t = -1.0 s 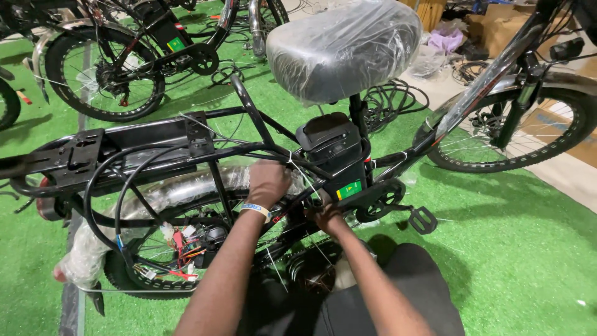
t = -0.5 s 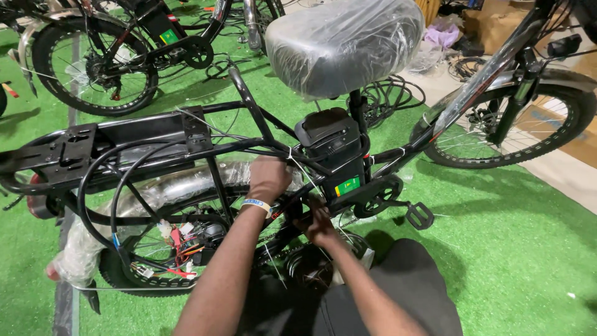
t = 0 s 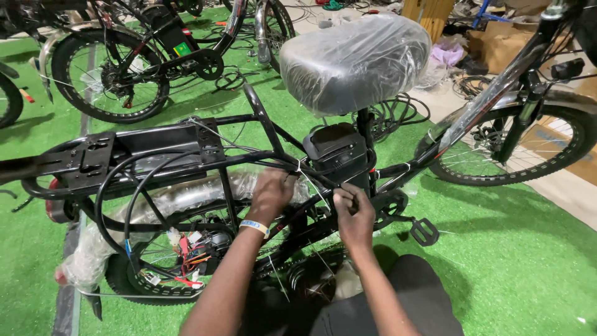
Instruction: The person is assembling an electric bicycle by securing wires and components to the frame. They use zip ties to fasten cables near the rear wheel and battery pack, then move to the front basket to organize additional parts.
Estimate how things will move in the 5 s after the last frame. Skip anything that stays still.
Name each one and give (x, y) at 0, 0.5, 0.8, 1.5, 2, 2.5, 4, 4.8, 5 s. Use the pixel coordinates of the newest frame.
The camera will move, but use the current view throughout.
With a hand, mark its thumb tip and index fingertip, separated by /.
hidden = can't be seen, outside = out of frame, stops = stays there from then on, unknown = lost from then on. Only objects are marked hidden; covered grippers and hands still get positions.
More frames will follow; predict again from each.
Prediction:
black bicycle basket with small parts: (328, 280) (328, 280) (328, 280) (328, 280) (328, 280) (328, 280) outside hidden hidden
white plastic bag: (348, 282) (348, 282) (348, 282) (348, 282) (348, 282) outside hidden hidden hidden
left hand: (287, 183)/(286, 186) (305, 179)/(294, 179) (273, 199)/(272, 185) (296, 332)/(288, 324) outside outside outside unknown
right hand: (334, 198)/(341, 185) (319, 199)/(332, 181) (324, 206)/(329, 189) (319, 314)/(318, 304) outside outside (406, 325)/(397, 324) unknown

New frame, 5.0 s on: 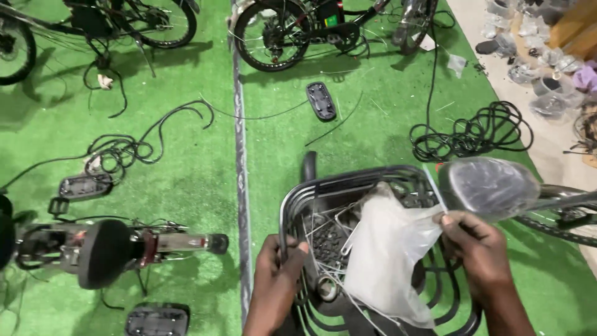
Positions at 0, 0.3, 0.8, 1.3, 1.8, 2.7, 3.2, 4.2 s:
black bicycle basket with small parts: (371, 257) (314, 222) (291, 175) (294, 133) (278, 133) (199, 207) (208, 204) outside
white plastic bag: (387, 257) (215, 146) (237, 12) outside outside outside hidden hidden
white zip tie: (435, 190) (392, 156) (374, 138) (376, 116) (352, 152) (225, 302) outside outside
left hand: (303, 250)/(299, 246) (239, 188)/(242, 188) (242, 129)/(242, 125) (262, 72)/(265, 78) (284, 62)/(284, 67) (233, 129)/(231, 131) (258, 115)/(262, 126) outside
right hand: (446, 223)/(437, 219) (395, 193)/(388, 191) (371, 158)/(360, 165) (361, 134)/(350, 141) (324, 160)/(316, 161) (177, 299)/(182, 285) (140, 331)/(150, 306) outside

